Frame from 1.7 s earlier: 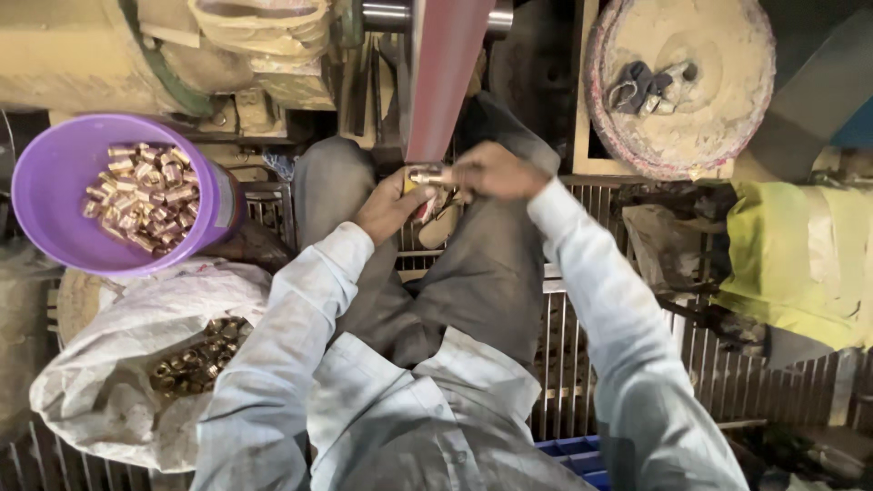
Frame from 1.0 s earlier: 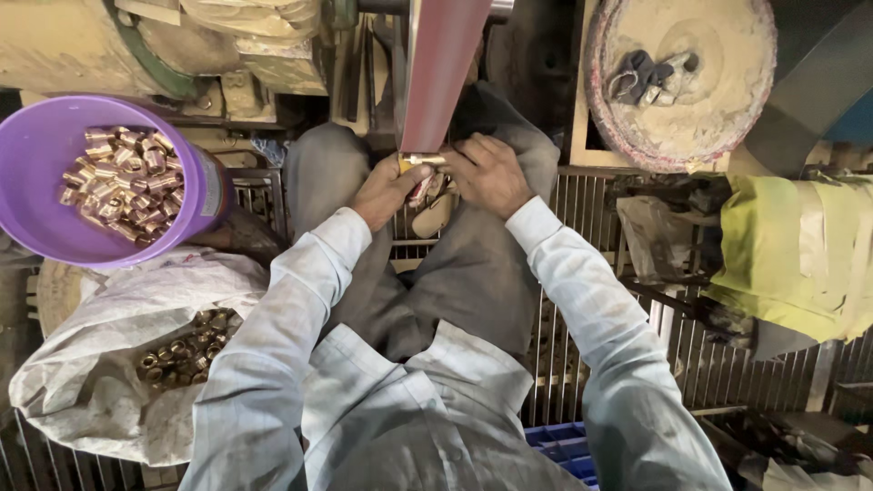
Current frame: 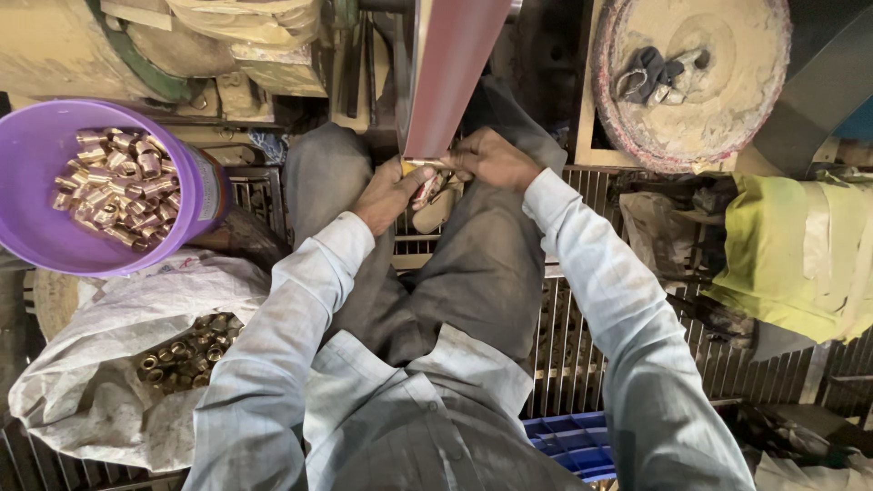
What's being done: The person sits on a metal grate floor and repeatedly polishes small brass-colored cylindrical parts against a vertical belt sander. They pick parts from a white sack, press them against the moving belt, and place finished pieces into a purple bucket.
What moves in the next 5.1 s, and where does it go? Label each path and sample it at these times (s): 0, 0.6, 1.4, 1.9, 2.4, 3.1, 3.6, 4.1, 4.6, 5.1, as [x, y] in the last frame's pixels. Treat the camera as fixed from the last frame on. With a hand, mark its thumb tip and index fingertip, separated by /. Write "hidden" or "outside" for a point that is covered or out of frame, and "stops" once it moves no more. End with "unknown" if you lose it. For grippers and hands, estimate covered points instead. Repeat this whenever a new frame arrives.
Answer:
brass holding rod: [442, 162] [436, 235] [355, 322] [372, 315] [388, 306] [391, 301] [391, 317] [367, 352] [411, 332] [428, 320]
yellow tool with red-white rag: [415, 180] [399, 242] [327, 329] hidden hidden hidden hidden [298, 374] [358, 343] [375, 317]
small brass fitting: [424, 161] [414, 228] [345, 303] hidden hidden hidden hidden hidden hidden hidden
small brass fitting: hidden hidden hidden hidden hidden hidden hidden [290, 336] [383, 323] [403, 312]
left hand: [432, 169]/[438, 174] [417, 245]/[425, 216] [336, 303]/[344, 299] [52, 236]/[56, 238] [152, 313]/[180, 324] [225, 306]/[213, 317] [229, 307]/[202, 308] [288, 353]/[293, 326] [388, 341]/[386, 314] [395, 318]/[402, 297]
right hand: [444, 156]/[450, 173] [451, 238]/[445, 253] [366, 339]/[370, 327] [383, 331]/[386, 319] [401, 321]/[396, 324] [404, 315]/[400, 315] [404, 329]/[399, 324] [375, 368]/[376, 346] [419, 347]/[419, 321] [431, 336]/[436, 311]

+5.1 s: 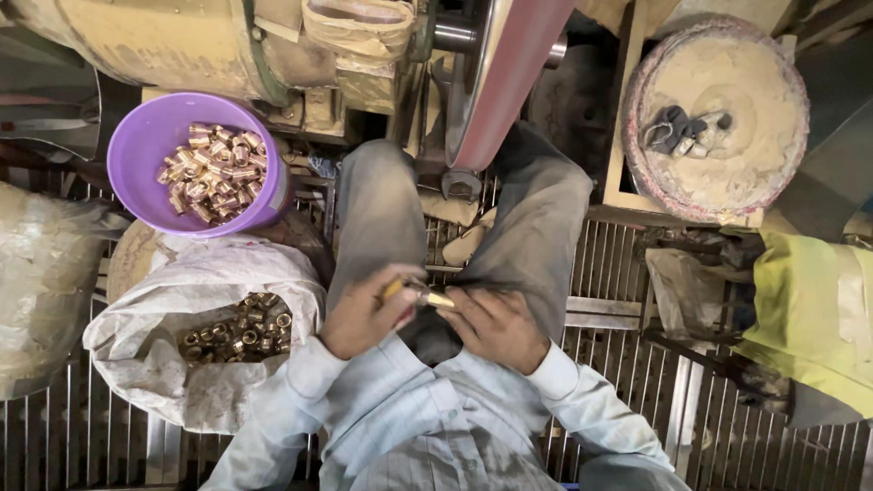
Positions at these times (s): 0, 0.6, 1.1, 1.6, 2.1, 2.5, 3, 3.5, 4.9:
brass holding rod: [442, 300] [449, 320] [490, 300] [495, 270] [489, 190] [487, 176] [488, 175] [489, 174] [497, 268]
yellow tool with red-white rag: [394, 292] [416, 310] [418, 278] [448, 271] [456, 202] [455, 189] [456, 188] [457, 189] [453, 255]
small brass fitting: [420, 292] [439, 316] [457, 287] [464, 261] [470, 186] [468, 173] [469, 172] [470, 174] [473, 259]
left hand: [413, 295]/[421, 279] [437, 297]/[430, 310] [416, 277]/[418, 247] [458, 271]/[462, 257] [466, 195]/[473, 201] [466, 181]/[475, 181] [466, 179]/[473, 183] [467, 178]/[473, 184] [469, 271]/[479, 243]
right hand: [444, 316]/[451, 291] [455, 329]/[455, 341] [477, 311]/[484, 287] [485, 281]/[489, 259] [489, 199]/[492, 182] [489, 183]/[489, 168] [488, 182]/[486, 169] [485, 181]/[484, 170] [497, 272]/[490, 275]

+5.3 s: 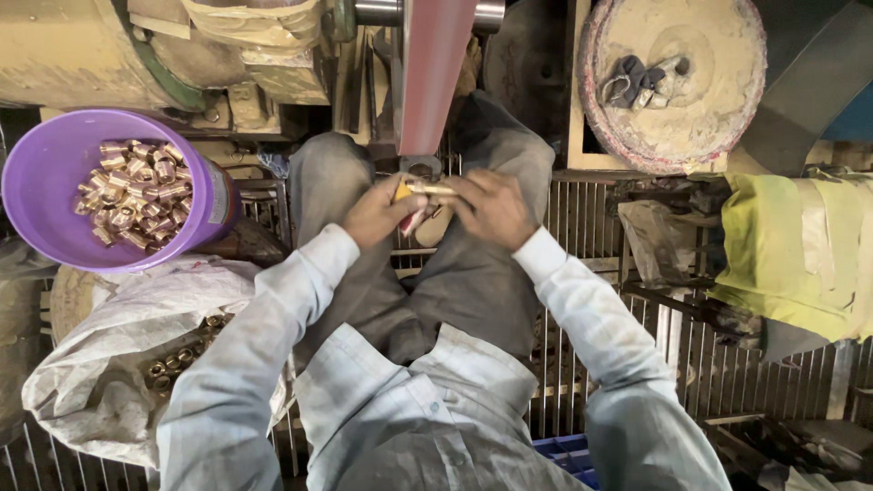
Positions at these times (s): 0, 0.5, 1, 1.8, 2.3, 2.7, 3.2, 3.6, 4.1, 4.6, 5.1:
brass holding rod: [443, 191] [442, 166] [446, 164] [439, 163] [444, 162] [452, 225] [448, 216] [439, 168] [438, 163] [441, 163] [446, 166]
yellow tool with red-white rag: [406, 203] [409, 183] [410, 180] [409, 182] [411, 181] [411, 234] [410, 225] [410, 185] stops
small brass fitting: [423, 188] [421, 165] [421, 163] [419, 163] [422, 163] [429, 225] [428, 214] [421, 166] stops
left hand: [422, 199]/[425, 192] [422, 172]/[432, 174] [422, 170]/[428, 175] [423, 172]/[430, 167] [423, 171]/[431, 165] [426, 237]/[433, 214] [429, 229]/[428, 210] [426, 177]/[436, 181] [428, 170]/[437, 179] [428, 170]/[435, 178] [430, 180]/[439, 173]
right hand: [450, 201]/[447, 181] [442, 172]/[441, 160] [439, 168]/[436, 158] [449, 171]/[444, 153] [443, 168]/[439, 157] [457, 233]/[457, 211] [462, 221]/[457, 205] [451, 176]/[448, 157] [446, 171]/[441, 151] [441, 166]/[438, 156] [445, 171]/[448, 175]

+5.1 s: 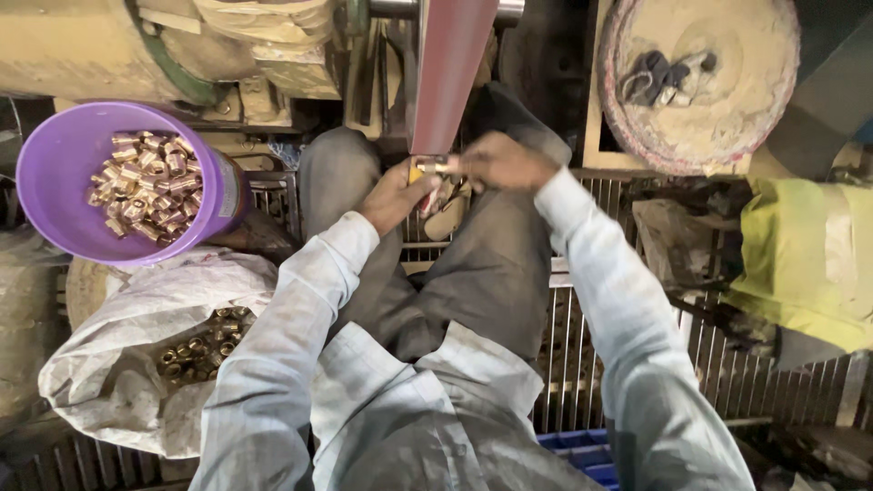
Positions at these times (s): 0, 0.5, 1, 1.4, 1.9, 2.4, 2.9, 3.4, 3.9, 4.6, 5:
brass holding rod: [454, 166] [442, 162] [444, 162] [442, 163] [462, 151] [424, 247] [429, 239] [437, 199] [438, 166] [434, 201] [367, 291]
yellow tool with red-white rag: [421, 183] [416, 179] [416, 178] [420, 178] [420, 168] [384, 243] [400, 242] [410, 203] [414, 176] [397, 203] [331, 275]
small brass fitting: [434, 165] [424, 161] [424, 160] [427, 162] [430, 153] [398, 240] [409, 234] [419, 195] [420, 162] [413, 197] [346, 272]
left hand: [438, 180]/[447, 173] [431, 172]/[442, 170] [434, 170]/[441, 176] [437, 169]/[443, 173] [434, 164]/[443, 167] [408, 258]/[407, 229] [421, 249]/[431, 216] [428, 207]/[436, 197] [428, 168]/[437, 172] [414, 198]/[426, 199] [343, 262]/[356, 273]
right hand: [454, 171]/[456, 175] [458, 166]/[450, 151] [453, 168]/[447, 153] [448, 163]/[450, 160] [452, 140]/[452, 152] [423, 259]/[422, 236] [440, 247]/[437, 232] [443, 206]/[443, 190] [441, 174]/[441, 161] [436, 207]/[437, 211] [370, 305]/[366, 285]

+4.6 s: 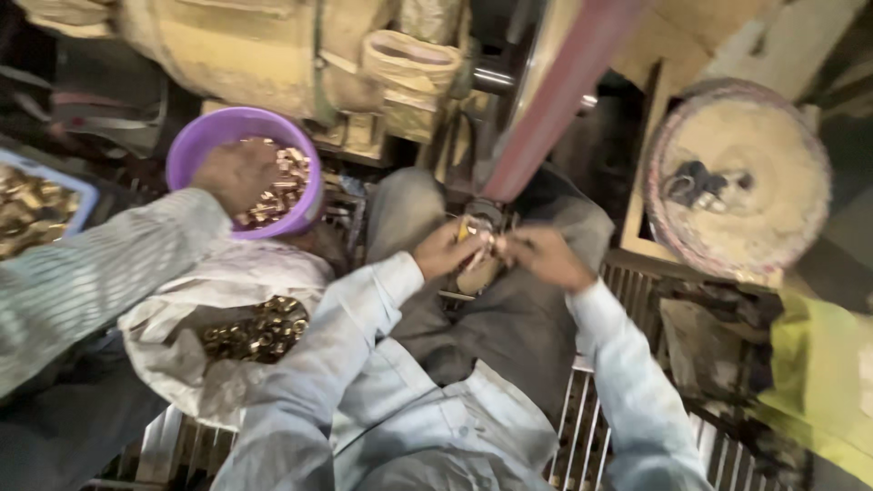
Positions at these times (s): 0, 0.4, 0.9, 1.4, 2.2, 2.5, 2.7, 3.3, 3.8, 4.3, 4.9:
brass holding rod: [499, 241] [432, 297] [428, 308] [433, 311] [442, 305] [441, 301] [440, 303] [443, 304] [443, 333] [466, 332] [479, 332]
yellow tool with red-white rag: [467, 237] [401, 281] [320, 257] hidden hidden hidden hidden hidden [398, 345] [419, 334] [425, 326]
small brass fitting: [482, 235] [414, 281] hidden hidden hidden hidden hidden hidden hidden hidden hidden
small brass fitting: hidden hidden hidden hidden hidden hidden hidden hidden [432, 350] [449, 334] [457, 324]
left hand: [483, 235]/[492, 240] [416, 270]/[421, 285] [292, 224]/[327, 237] [165, 164]/[157, 163] [283, 319]/[268, 304] [267, 309]/[259, 298] [265, 305]/[258, 294] [267, 329]/[261, 321] [427, 362]/[424, 351] [450, 345]/[455, 329] [451, 334]/[454, 311]
right hand: [501, 245]/[499, 251] [432, 309]/[432, 292] [434, 319]/[434, 302] [441, 323]/[440, 306] [447, 317]/[445, 312] [449, 315]/[447, 308] [447, 315]/[447, 306] [448, 316]/[448, 307] [438, 360]/[437, 326] [449, 343]/[462, 321] [491, 346]/[493, 323]

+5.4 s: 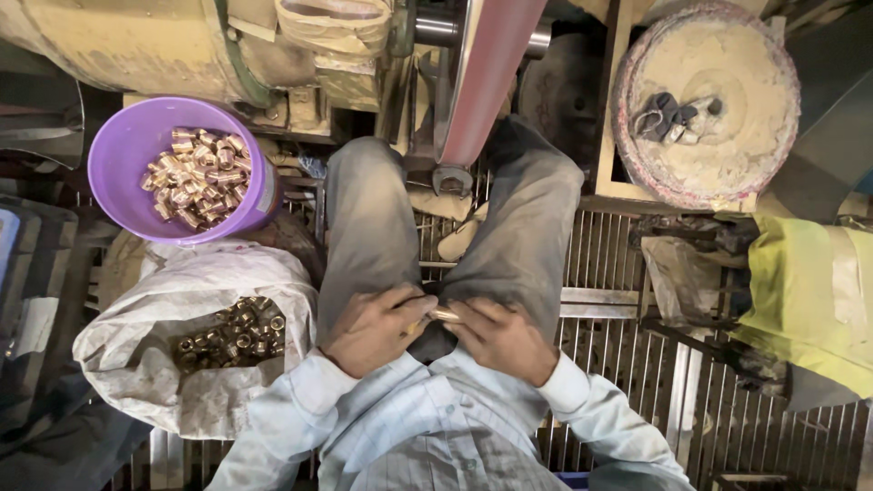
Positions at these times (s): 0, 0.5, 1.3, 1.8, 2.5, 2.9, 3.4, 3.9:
brass holding rod: [450, 316] [454, 297] [460, 291] [474, 247] [474, 174] [473, 172] [479, 174] [485, 256]
yellow tool with red-white rag: [413, 323] [378, 279] [423, 290] [437, 256] [444, 188] [443, 187] [444, 188] [442, 255]
small brass fitting: [436, 314] [432, 289] [444, 287] [453, 242] [455, 171] [453, 170] [454, 171] [463, 254]
left hand: [425, 322]/[433, 302] [402, 277]/[406, 259] [426, 274]/[434, 271] [453, 255]/[459, 252] [457, 178]/[467, 182] [456, 177]/[466, 182] [457, 173]/[467, 188] [465, 268]/[474, 243]
right hand: [450, 332]/[451, 308] [450, 313]/[454, 284] [455, 300]/[460, 279] [478, 252]/[480, 237] [477, 180]/[476, 165] [473, 180]/[473, 165] [472, 184]/[470, 172] [491, 260]/[493, 242]

